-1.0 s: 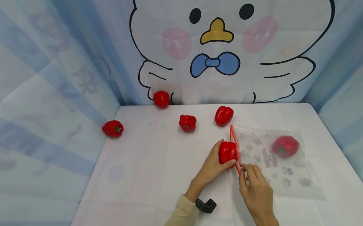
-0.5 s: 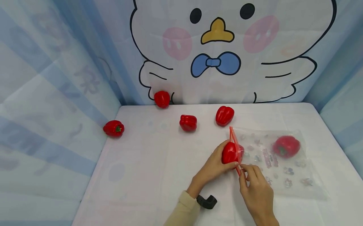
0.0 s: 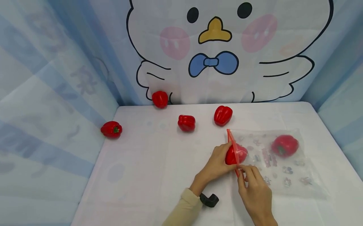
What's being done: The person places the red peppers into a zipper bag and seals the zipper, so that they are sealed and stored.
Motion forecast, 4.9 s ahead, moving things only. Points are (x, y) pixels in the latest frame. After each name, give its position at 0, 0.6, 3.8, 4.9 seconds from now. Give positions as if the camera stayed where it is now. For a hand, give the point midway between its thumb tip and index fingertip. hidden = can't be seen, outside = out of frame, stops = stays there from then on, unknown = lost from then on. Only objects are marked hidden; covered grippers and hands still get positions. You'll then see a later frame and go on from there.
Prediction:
red bell pepper: (237, 154) (245, 154) (277, 172) hidden
left hand: (237, 153) (244, 153) (268, 168) unknown
right hand: (239, 169) (239, 169) (242, 175) (244, 178)

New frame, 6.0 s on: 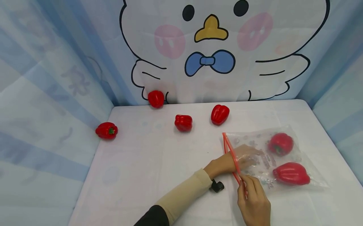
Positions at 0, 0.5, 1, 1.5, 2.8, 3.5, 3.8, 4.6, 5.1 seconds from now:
red bell pepper: (183, 123) (183, 123) (183, 123) (183, 123) (183, 123) (183, 123) (185, 127) (200, 140) (213, 147)
left hand: (253, 157) (238, 152) (223, 144) (202, 126) (185, 122) (182, 122) (183, 125) (198, 138) (212, 144)

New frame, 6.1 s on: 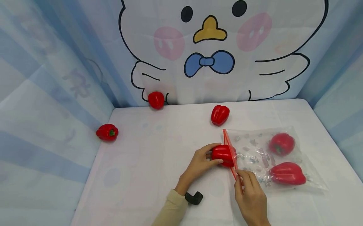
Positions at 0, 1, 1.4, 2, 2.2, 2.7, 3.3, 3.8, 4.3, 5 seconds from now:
red bell pepper: (288, 174) (288, 174) (288, 174) (292, 174) (295, 174) (298, 174) stops
red bell pepper: (224, 156) (246, 162) (254, 161) (262, 161) (266, 161) (271, 162) (273, 160) (272, 160) (271, 161) (269, 161)
left hand: (223, 152) (241, 157) (250, 156) (257, 156) (260, 156) (265, 156) (268, 155) (269, 156) unknown

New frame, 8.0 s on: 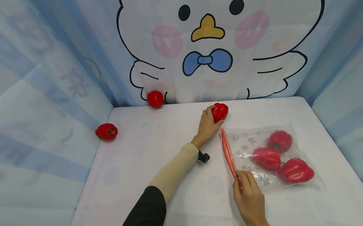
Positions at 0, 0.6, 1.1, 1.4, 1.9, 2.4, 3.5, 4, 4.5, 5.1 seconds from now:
red bell pepper: (220, 112) (219, 114) (217, 118) (216, 122) (212, 128) (213, 138) (225, 153) (231, 153) (238, 148) (244, 141)
left hand: (219, 113) (218, 114) (214, 116) (211, 118) (207, 124) (209, 135) (222, 150) (228, 150) (232, 147) (238, 141)

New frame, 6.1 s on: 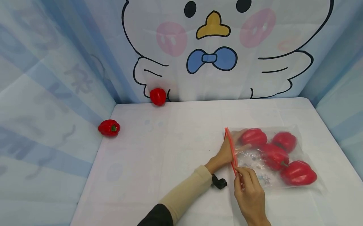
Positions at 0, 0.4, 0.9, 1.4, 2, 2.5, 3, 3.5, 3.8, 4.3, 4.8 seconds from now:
left hand: (249, 137) (249, 136) (248, 135) (244, 140) (234, 146) (221, 138) (201, 124) (175, 104) (165, 97) (162, 96) (162, 97)

